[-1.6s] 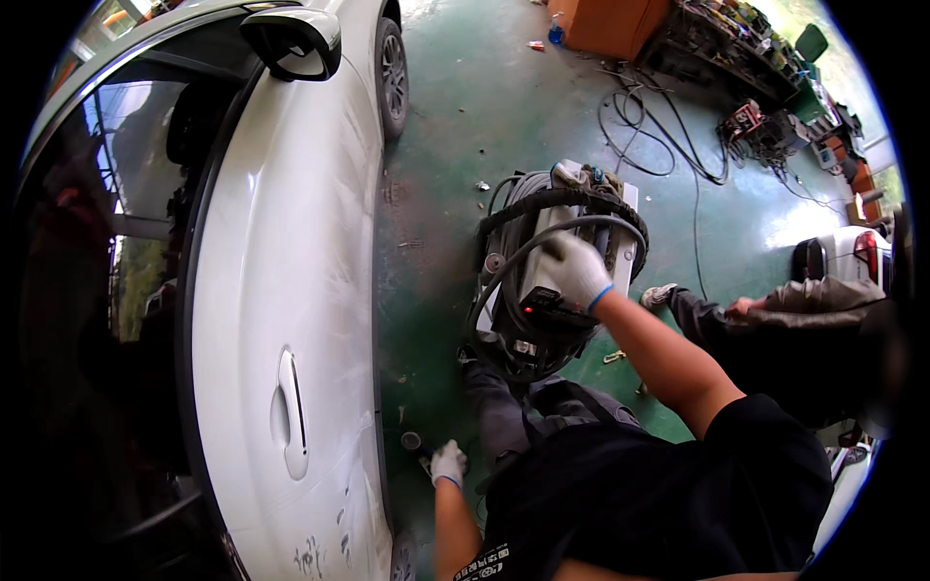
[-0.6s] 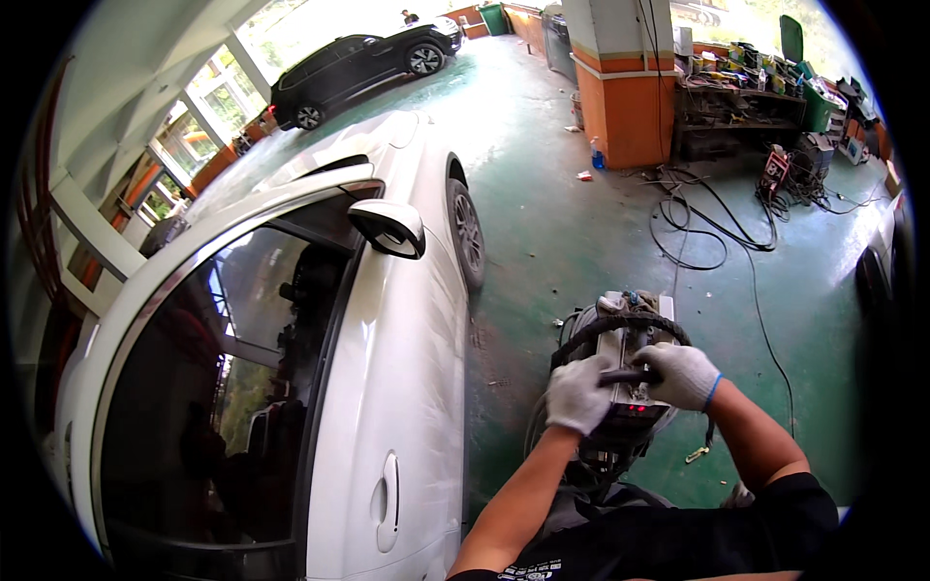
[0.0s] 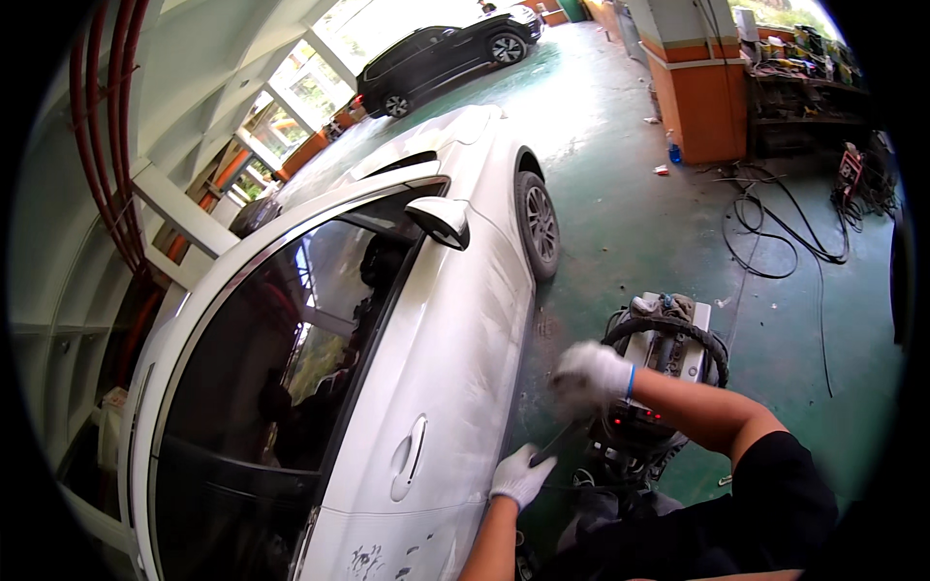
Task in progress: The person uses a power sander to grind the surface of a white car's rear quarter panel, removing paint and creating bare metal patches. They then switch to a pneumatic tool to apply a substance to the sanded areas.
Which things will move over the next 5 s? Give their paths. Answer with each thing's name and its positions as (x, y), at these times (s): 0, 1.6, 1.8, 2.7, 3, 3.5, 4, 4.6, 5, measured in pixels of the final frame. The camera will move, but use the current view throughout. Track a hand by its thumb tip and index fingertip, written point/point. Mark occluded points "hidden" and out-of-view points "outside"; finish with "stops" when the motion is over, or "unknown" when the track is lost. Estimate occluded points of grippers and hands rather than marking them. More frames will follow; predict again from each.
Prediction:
black spot welding gun with cable: (573, 395) (617, 542) (580, 558) (631, 549) (603, 560) (572, 556) (493, 546) (547, 552) (681, 534)
ground cable with brass clamp: (543, 450) outside outside outside (452, 544) (458, 528) (466, 524) (446, 535) (435, 540)
left hand: (555, 459)/(535, 455) (589, 574)/(597, 565) outside (492, 573)/outside (479, 530)/(472, 536) (474, 516)/(472, 515) (480, 517)/(484, 511) (470, 535)/(466, 524) (449, 537)/(447, 528)
right hand: (567, 398)/(558, 385) (629, 575)/(630, 563) (604, 575)/(603, 563) outside/(596, 580) outside outside/(517, 576) (464, 569)/(472, 571) (510, 576)/(513, 577) (637, 559)/(638, 558)

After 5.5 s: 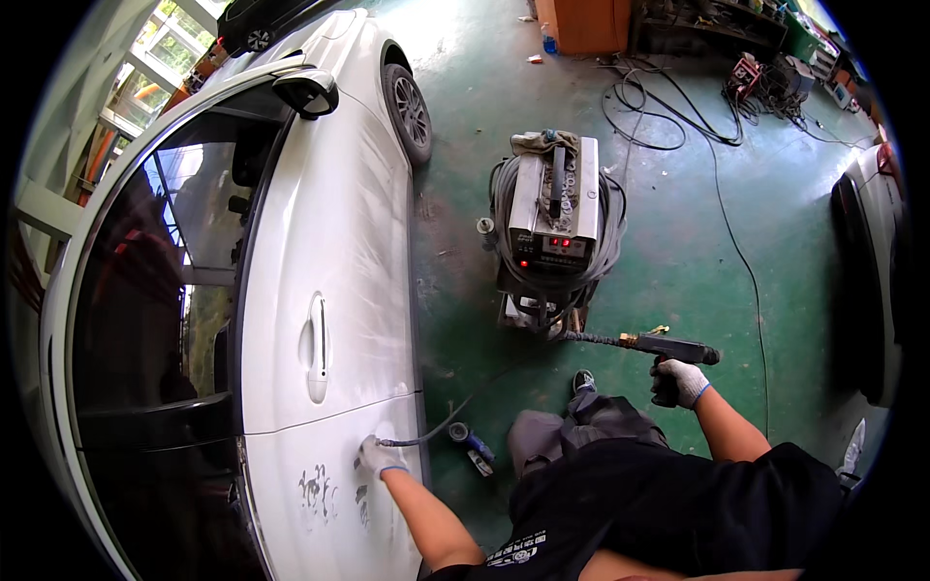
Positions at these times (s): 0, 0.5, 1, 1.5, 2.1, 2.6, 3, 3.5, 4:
black spot welding gun with cable: (673, 349) (688, 354) (699, 347) (712, 338) (691, 332) (604, 351) (606, 371) (605, 450) (580, 469)
chrome slide hammer with brass tip: (485, 227) (484, 227) (475, 237) (479, 251) (480, 336) (488, 475) (469, 515) (426, 518) (420, 493)
left hand: (372, 430)/(374, 431) (474, 240)/(486, 249) (483, 237)/(479, 245) (486, 248)/(483, 255) (465, 329)/(465, 331) (377, 413)/(423, 421) (382, 456)/(437, 467) (449, 463)/(473, 484) (444, 448)/(461, 469)
right hand: (659, 368)/(656, 369) (675, 371)/(672, 370) (685, 363)/(683, 361) (701, 353)/(698, 352) (676, 348)/(671, 349) (615, 386)/(605, 380) (606, 407)/(598, 403) (611, 477)/(600, 473) (579, 494)/(570, 487)

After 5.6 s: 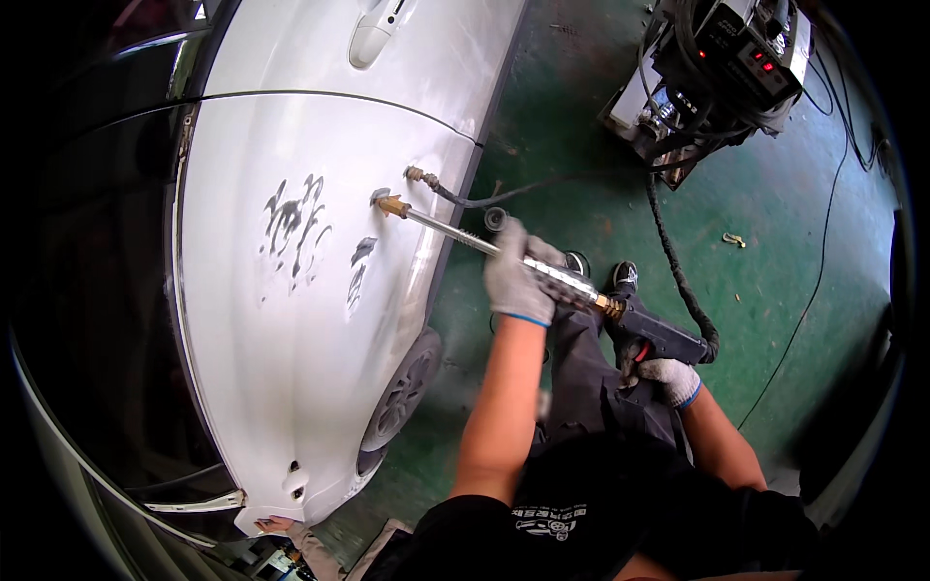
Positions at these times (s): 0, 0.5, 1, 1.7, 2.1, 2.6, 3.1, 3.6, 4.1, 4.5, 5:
left hand: (497, 220)/(512, 243) (477, 211)/(490, 236) (492, 213)/(496, 233) (472, 222)/(501, 249) (506, 211)/(520, 225) (486, 210)/(502, 224) (480, 207)/(495, 220) (500, 220)/(515, 237) (497, 219)/(510, 233) (489, 219)/(503, 232) (480, 214)/(497, 226)
right hand: (640, 374)/(629, 358) (638, 364)/(633, 348) (644, 358)/(631, 345) (631, 369)/(626, 353) (640, 360)/(632, 343) (634, 361)/(627, 346) (630, 360)/(625, 344) (641, 357)/(634, 340) (634, 360)/(627, 343) stops

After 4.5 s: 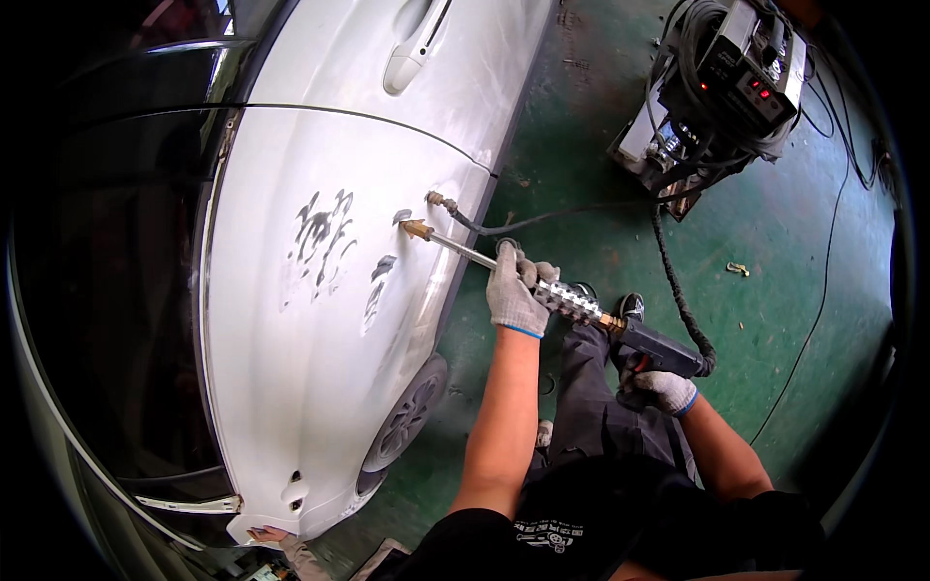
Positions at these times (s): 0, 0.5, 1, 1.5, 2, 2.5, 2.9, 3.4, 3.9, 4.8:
black spot welding gun with cable: (658, 349) (658, 348) (659, 349) (653, 368) (661, 346) (655, 364) (664, 349) (643, 374) (638, 400) (607, 424)
chrome slide hammer with brass tip: (514, 273) (513, 273) (512, 273) (511, 282) (520, 269) (516, 279) (521, 290) (494, 304) (498, 320) (490, 343)
left hand: (503, 243)/(516, 256) (495, 239)/(510, 251) (494, 240)/(510, 253) (492, 251)/(514, 273) (511, 241)/(524, 254) (491, 245)/(515, 272) (517, 261)/(522, 276) (484, 273)/(491, 288) (490, 291)/(499, 319) (468, 308)/(480, 332)
right hand: (635, 380)/(630, 367) (635, 380)/(629, 365) (633, 382)/(629, 366) (631, 381)/(630, 368) (635, 378)/(630, 364) (631, 381)/(630, 366) (648, 380)/(640, 369) (621, 406)/(615, 391) (607, 425)/(606, 408) (592, 433)/(593, 416)

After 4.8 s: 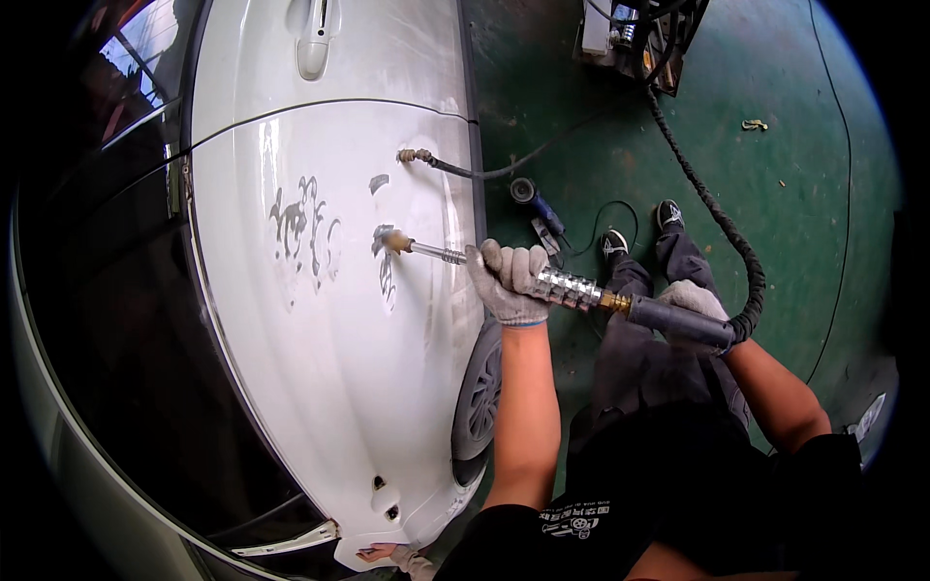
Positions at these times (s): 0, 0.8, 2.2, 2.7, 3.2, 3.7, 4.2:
black spot welding gun with cable: (677, 322) (680, 290) (678, 291) (676, 287) (680, 313) (687, 288) (686, 298)
left hand: (474, 244)/(497, 263) (477, 235)/(491, 252) (466, 235)/(484, 243) (463, 230)/(480, 240) (467, 239)/(492, 260) (492, 234)/(505, 244) (479, 241)/(499, 265)

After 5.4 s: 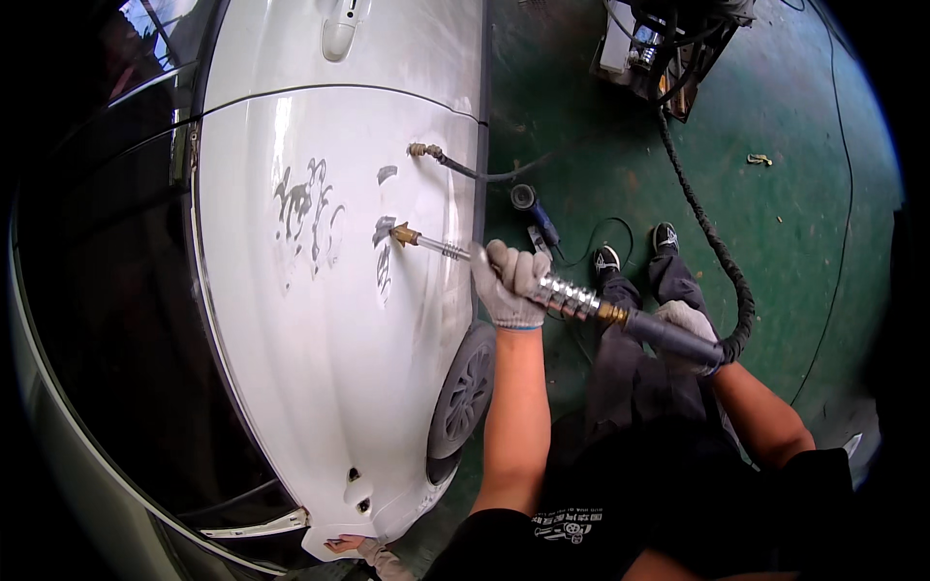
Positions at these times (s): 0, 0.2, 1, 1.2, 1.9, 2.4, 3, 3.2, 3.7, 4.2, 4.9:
black spot welding gun with cable: (671, 338) (677, 301) (679, 293) (676, 297) (682, 306) (675, 314) (675, 313) (677, 312) (676, 314) (676, 315) (670, 319)
chrome slide hammer with brass tip: (511, 273) (516, 258) (520, 247) (517, 249) (516, 264) (509, 272) stops
left hand: (476, 238)/(500, 264) (493, 227)/(510, 240) (515, 219)/(518, 234) (506, 218)/(511, 231) (509, 234)/(519, 251) (496, 243)/(505, 258) (492, 241)/(501, 257) (494, 239)/(502, 253) stops
right hand: (653, 351)/(650, 334) (659, 342)/(651, 319) (673, 328)/(658, 317) (669, 334)/(656, 322) (667, 346)/(655, 327) (659, 356)/(652, 337) (658, 355)/(652, 336) (658, 353)/(652, 336) (658, 356)/(651, 339) (655, 358)/(651, 340) (667, 353)/(653, 346)

